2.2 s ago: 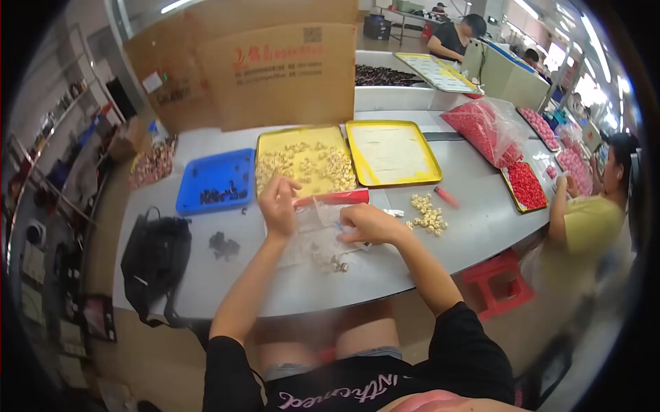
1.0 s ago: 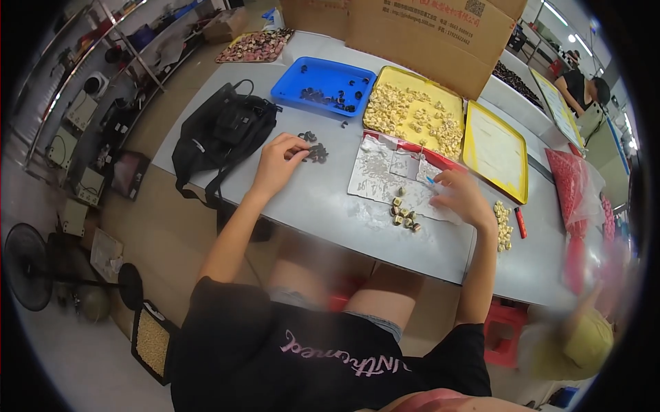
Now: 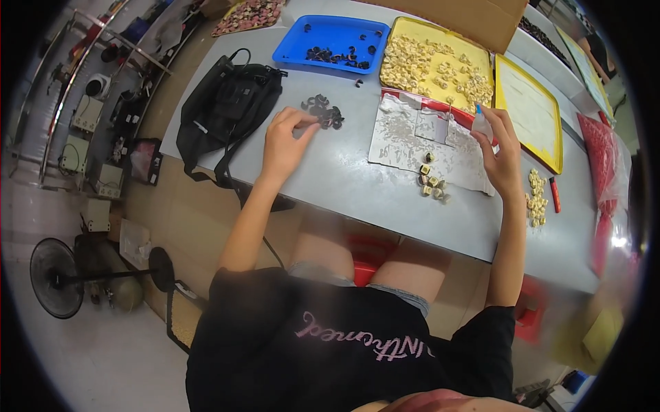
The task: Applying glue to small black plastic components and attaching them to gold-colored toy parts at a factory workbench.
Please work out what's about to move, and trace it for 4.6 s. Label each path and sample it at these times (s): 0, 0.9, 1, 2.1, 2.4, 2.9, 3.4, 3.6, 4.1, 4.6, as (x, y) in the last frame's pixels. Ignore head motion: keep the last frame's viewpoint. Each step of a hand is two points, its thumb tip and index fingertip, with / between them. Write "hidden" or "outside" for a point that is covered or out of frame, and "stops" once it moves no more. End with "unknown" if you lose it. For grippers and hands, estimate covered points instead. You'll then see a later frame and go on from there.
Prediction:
white glue bottle with blue nozzle: (481, 124) (488, 116) (491, 114) (503, 126) (494, 127) (487, 133) stops
left hand: (317, 130)/(312, 121) (318, 119)/(314, 117) (322, 117)/(317, 114) (429, 145)/(444, 135) (432, 148)/(445, 117) (435, 159)/(448, 125) (435, 157)/(447, 126) stops
right hand: (478, 134)/(480, 105) (483, 124)/(491, 101) (485, 123)/(492, 98) (542, 137)/(521, 127) (522, 131)/(505, 125) (494, 122)/(491, 123) stops

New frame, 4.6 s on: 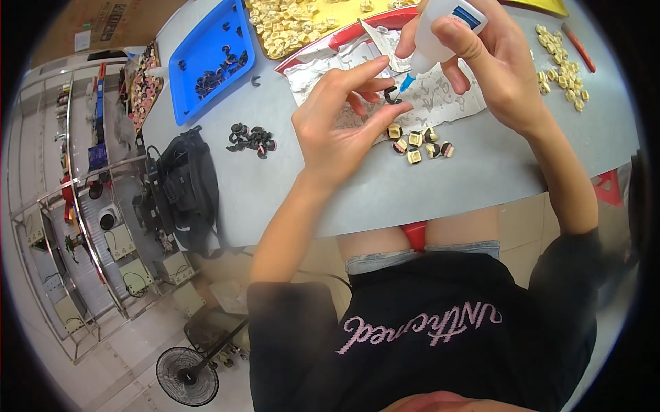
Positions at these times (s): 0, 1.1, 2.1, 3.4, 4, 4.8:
white glue bottle with blue nozzle: (443, 34) (445, 32) (448, 28) outside (472, 79) (462, 90)
small black C-shaped plastic piece: (392, 96) (393, 99) (394, 99) (372, 78) (367, 80) (374, 76)
left hand: (403, 107)/(384, 61) (408, 112)/(363, 53) (408, 113)/(367, 55) (381, 87)/(334, 42) (381, 87)/(341, 43) (389, 89)/(353, 44)
right hand: (440, 18)/(440, 9) (442, 12)/(440, 12) (441, 5)/(440, 13) outside (468, 92)/(476, 71) (527, 52)/(535, 43)

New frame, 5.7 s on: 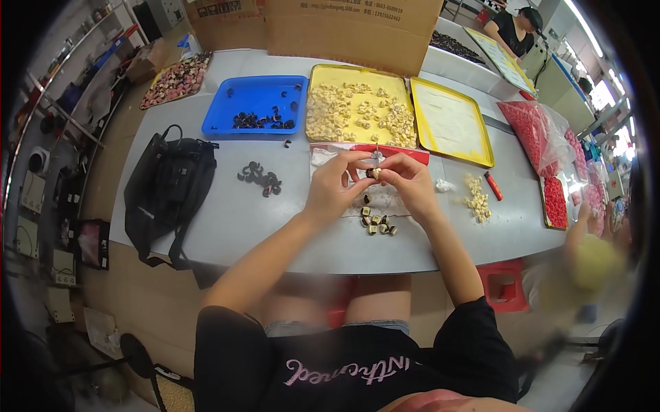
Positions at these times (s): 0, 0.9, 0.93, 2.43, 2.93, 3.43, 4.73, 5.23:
small black C-shaped plastic piece: (370, 173) (371, 175) (371, 175) (387, 198) (383, 205) (386, 188) (378, 190) (369, 186)
small gold toy part: (377, 173) (378, 174) (377, 174) (392, 197) (389, 203) (389, 186) (381, 189) (371, 185)
left hand: (372, 182)/(365, 154) (374, 185)/(367, 158) (374, 185)/(367, 158) (390, 205)/(386, 186) (386, 211)/(391, 190) (386, 196)/(381, 158) (375, 189)/(361, 174) (370, 194)/(361, 174)
right hand: (380, 174)/(378, 170) (380, 174)/(379, 171) (380, 174)/(378, 172) (397, 197)/(392, 169) (395, 204)/(390, 174) (395, 183)/(391, 161) (375, 201)/(377, 184) (399, 172)/(401, 160)

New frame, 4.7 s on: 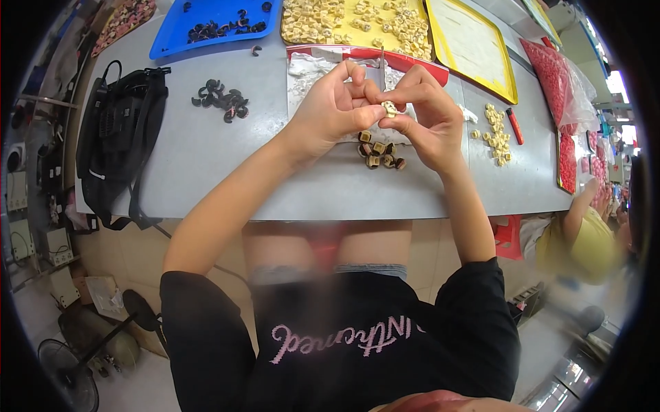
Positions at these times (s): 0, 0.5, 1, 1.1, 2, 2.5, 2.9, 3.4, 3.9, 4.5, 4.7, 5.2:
white glue bottle with blue nozzle: hidden (425, 115) (425, 115) (425, 115) (416, 113) (441, 98) (448, 98) (458, 100) (475, 88) (442, 60) (446, 67) (457, 61)
small black C-shaped plastic piece: (386, 110) (371, 103) (375, 113) (376, 115) (382, 133) stops
small gold toy part: (390, 108) (374, 102) (377, 113) (378, 115) (383, 132) stops
left hand: (382, 109)/(361, 87) (372, 114)/(360, 87) (371, 152)/(375, 134) (370, 152)/(377, 133) (294, 48)/(288, 42) (207, 97)/(204, 84) (203, 93)/(203, 84) (209, 100)/(204, 81) (219, 85)/(216, 69) (380, 90)/(385, 80) (384, 101)/(390, 88) (388, 109)/(399, 92)
right hand: (379, 124)/(383, 101) (414, 88)/(418, 73) (429, 84)/(428, 71) (428, 93)/(430, 80) (400, 112)/(417, 107) (428, 92)/(441, 89) (437, 88)/(446, 90) (449, 88)/(458, 89) (487, 80)/(471, 73) (434, 61)/(437, 50) (439, 64)/(438, 53) (482, 58)/(454, 50)

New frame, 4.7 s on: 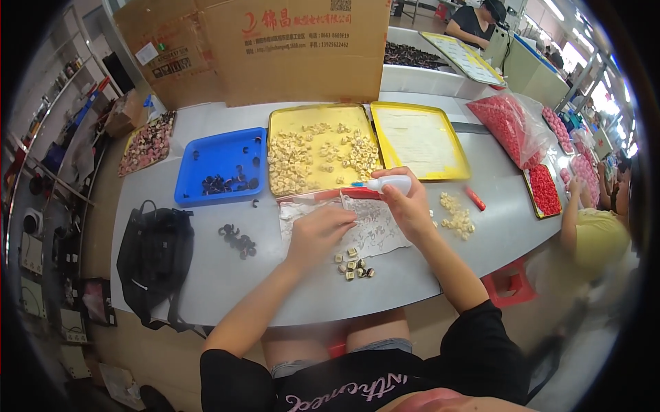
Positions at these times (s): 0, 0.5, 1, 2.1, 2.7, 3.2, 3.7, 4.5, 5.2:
left hand: (350, 227)/(351, 218) (354, 233)/(358, 219) (351, 225)/(348, 201) (352, 227)/(349, 204) stops
right hand: (383, 186)/(384, 174) (414, 167)/(393, 169) (407, 173)/(388, 181) (397, 179)/(384, 185) (401, 178)/(387, 182) (399, 178)/(388, 183) (398, 180)/(387, 186) (400, 178)/(388, 183) (403, 176)/(392, 182)

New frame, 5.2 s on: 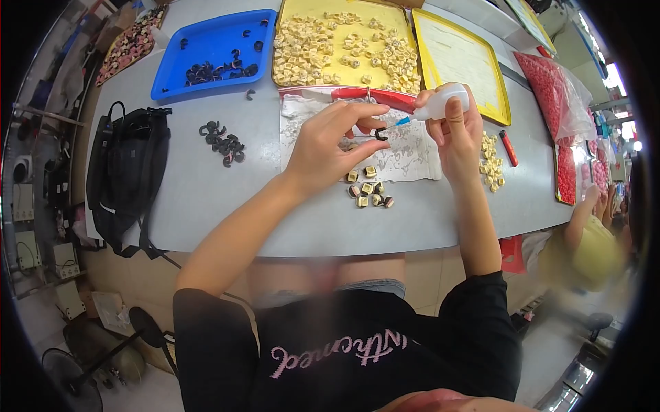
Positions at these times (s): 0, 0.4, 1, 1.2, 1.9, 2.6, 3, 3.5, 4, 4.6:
white glue bottle with blue nozzle: (440, 104) (439, 105) (438, 106) (439, 108) (453, 88) (418, 155) (418, 155) (418, 155) (418, 155) hidden
small black C-shaped plastic piece: hidden (380, 135) (383, 137) (382, 138) (355, 109) (361, 111) (365, 117) (364, 113) (363, 110) (375, 126)
small gold toy part: hidden hidden hidden hidden hidden hidden (465, 160) (462, 154) (390, 101) (383, 124)
right hand: (457, 94)/(437, 97) (456, 95)/(437, 97) (453, 96)/(435, 99) (455, 96)/(437, 100) (454, 83)/(448, 77) (445, 155)/(460, 145) (471, 163)/(478, 157) (463, 161)/(466, 156) (403, 110)/(400, 98) (393, 135)/(391, 122)

